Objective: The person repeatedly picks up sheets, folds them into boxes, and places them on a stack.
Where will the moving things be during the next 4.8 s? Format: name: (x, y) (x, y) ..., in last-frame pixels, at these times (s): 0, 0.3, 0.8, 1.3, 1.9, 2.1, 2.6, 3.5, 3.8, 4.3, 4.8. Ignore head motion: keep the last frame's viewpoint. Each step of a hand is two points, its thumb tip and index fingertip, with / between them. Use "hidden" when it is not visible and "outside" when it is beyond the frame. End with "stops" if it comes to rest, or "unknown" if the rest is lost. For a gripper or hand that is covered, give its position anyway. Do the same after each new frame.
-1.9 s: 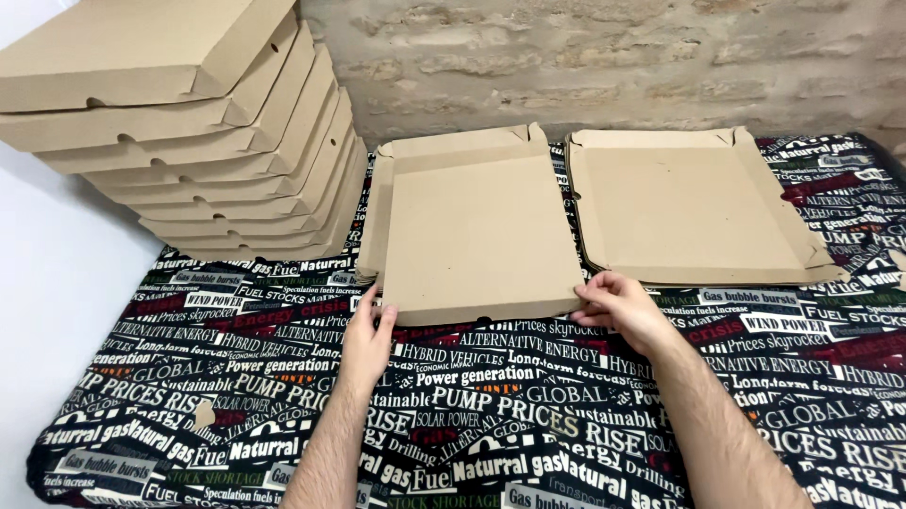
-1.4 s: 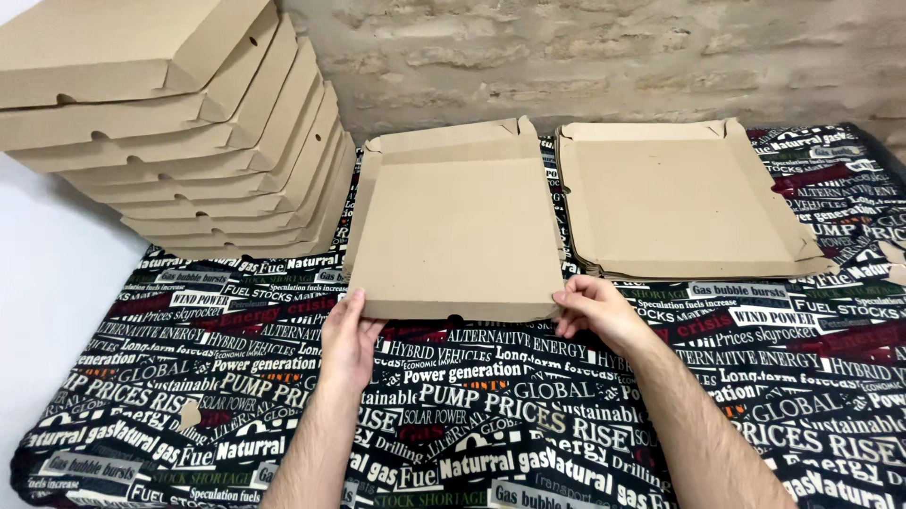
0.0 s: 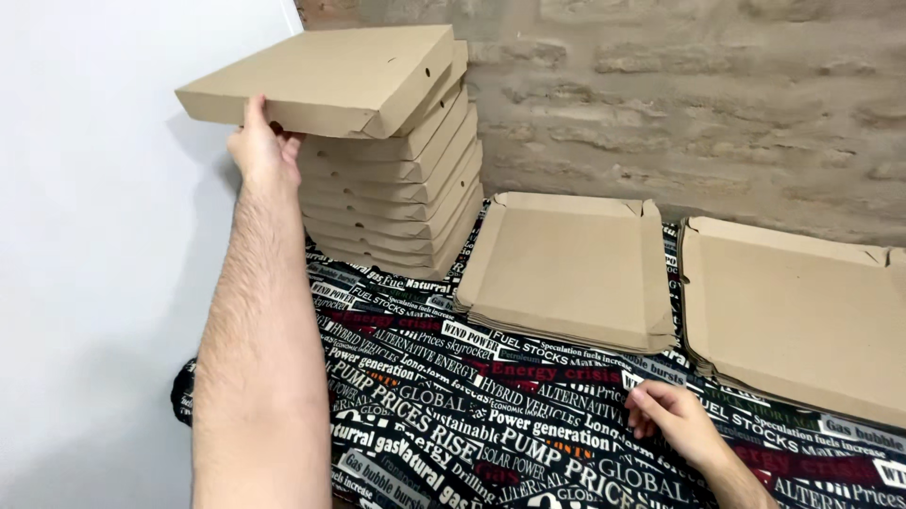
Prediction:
closed cardboard pizza box: (328, 79) (331, 70) (345, 58) (368, 63) stops
cardboard box base sheet: (566, 269) (566, 269) (566, 269) (566, 269) (568, 259) (571, 260) (573, 260) (573, 254) (595, 253) (672, 317) (717, 301)
left hand: (262, 94)/(260, 104) (270, 88)/(253, 107) (358, 110)/(315, 90) (605, 352)/(608, 334) (596, 322)/(593, 328) (598, 325)/(597, 325) (616, 345)/(599, 329) (601, 319)/(595, 316) (653, 297)/(645, 298) (746, 388)/(758, 392) (668, 376)/(668, 340)
right hand: (634, 391)/(627, 411) (635, 394)/(626, 413) (623, 400)/(619, 418) (616, 412)/(618, 417) (608, 418)/(612, 420) (606, 420)/(611, 421) (606, 420)/(611, 422) (606, 424)/(612, 423) (609, 410)/(608, 398) (679, 374)/(690, 364) (756, 363)/(752, 363)

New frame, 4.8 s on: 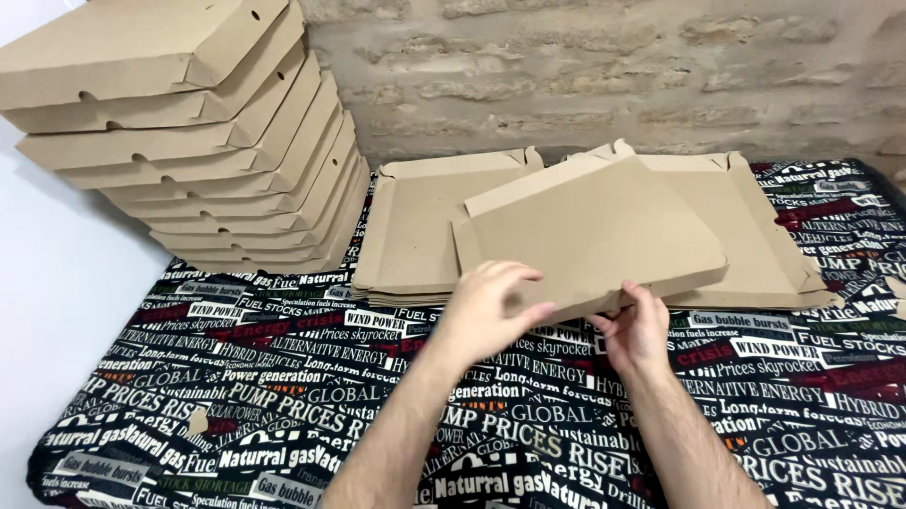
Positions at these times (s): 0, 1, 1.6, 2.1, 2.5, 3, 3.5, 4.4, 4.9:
cardboard box base sheet: (583, 233) (568, 246) (572, 245) (579, 245) (580, 238) (577, 236) (566, 246) (539, 279) (572, 245)
left hand: (546, 316)/(543, 281) (497, 337)/(490, 326) (497, 332)/(488, 331) (489, 325)/(484, 325) (488, 323)/(480, 322) (491, 330)/(497, 324) (496, 331)/(493, 320) (420, 296)/(389, 266) (478, 311)/(469, 298)
right hand: (625, 282)/(624, 282) (629, 288)/(613, 283) (609, 287)/(608, 282) (618, 285)/(616, 281) (613, 290)/(613, 284) (610, 290)/(611, 283) (606, 286)/(603, 284) (640, 278)/(619, 280) (628, 290)/(626, 298)

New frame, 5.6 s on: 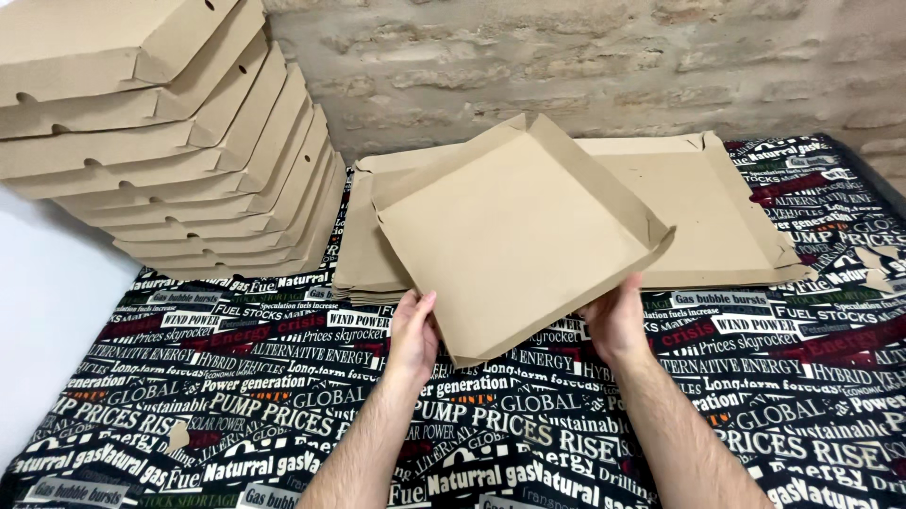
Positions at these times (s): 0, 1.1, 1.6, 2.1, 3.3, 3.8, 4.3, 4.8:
cardboard box base sheet: (521, 236) (529, 266) (527, 269) (533, 261) (519, 247) (574, 228) (575, 229) (578, 220)
left hand: (430, 291)/(431, 285) (566, 314)/(598, 325) unknown
right hand: (623, 257)/(600, 267) (621, 260)/(613, 262) (624, 260)/(618, 261) (632, 255)/(626, 259) (601, 274)/(597, 275) (616, 264)/(617, 264) stops

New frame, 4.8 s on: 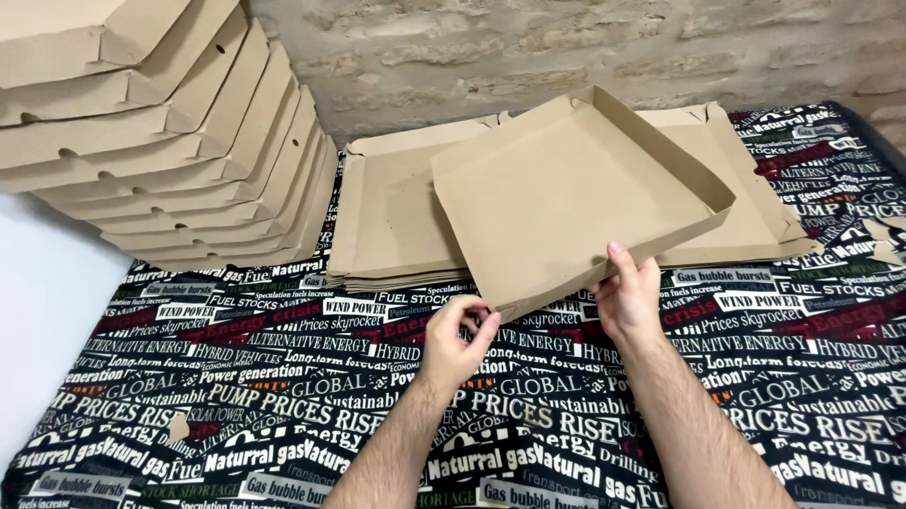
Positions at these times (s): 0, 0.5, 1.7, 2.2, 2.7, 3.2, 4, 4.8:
cardboard box base sheet: (573, 198) (528, 226) (432, 232) stops
notched cardboard box lid sheet: (729, 173) (729, 173) (729, 173) (729, 173) (664, 181) (657, 201) (672, 206) (641, 158)
left hand: (498, 316)/(490, 309) (365, 279)/(419, 267) (382, 282)/(339, 273) (432, 301)/(415, 283) (429, 300)/(421, 292) (499, 305)/(496, 293) (560, 259)/(560, 255) (527, 261)/(513, 247)
right hand: (611, 247)/(618, 241) (640, 233)/(617, 229) (533, 288)/(540, 258) (613, 264)/(619, 244) (634, 254)/(633, 250) (640, 242)/(643, 238) (613, 254)/(620, 248) (567, 283)/(572, 286)

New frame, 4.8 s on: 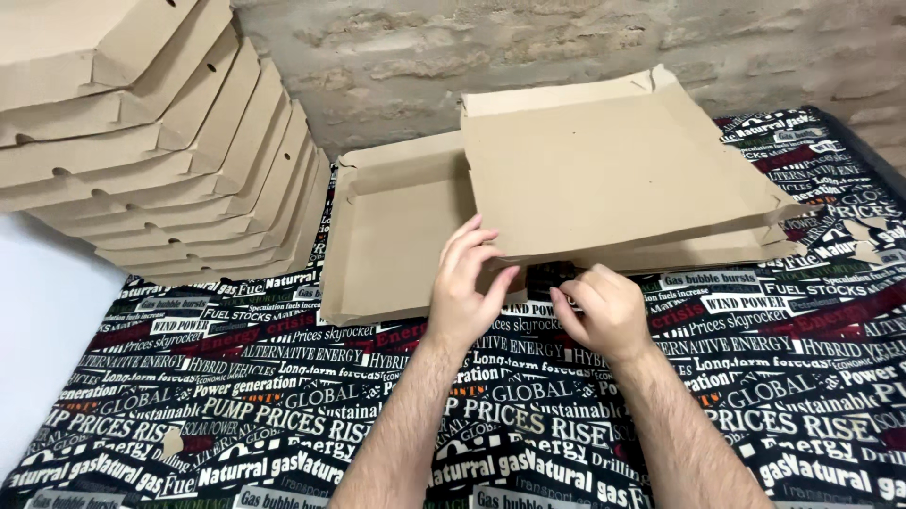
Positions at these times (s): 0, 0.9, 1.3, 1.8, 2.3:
notched cardboard box lid sheet: (612, 167) (528, 233) (584, 194) (577, 187) (570, 177)
left hand: (519, 267)/(504, 254) (391, 288)/(392, 277) (487, 313)/(469, 269) (501, 308)/(493, 307) (507, 311)/(502, 310)
right hand: (559, 288)/(564, 291) (643, 241)/(629, 247) (615, 251)/(608, 245) (606, 257)/(605, 248) (604, 257)/(603, 245)

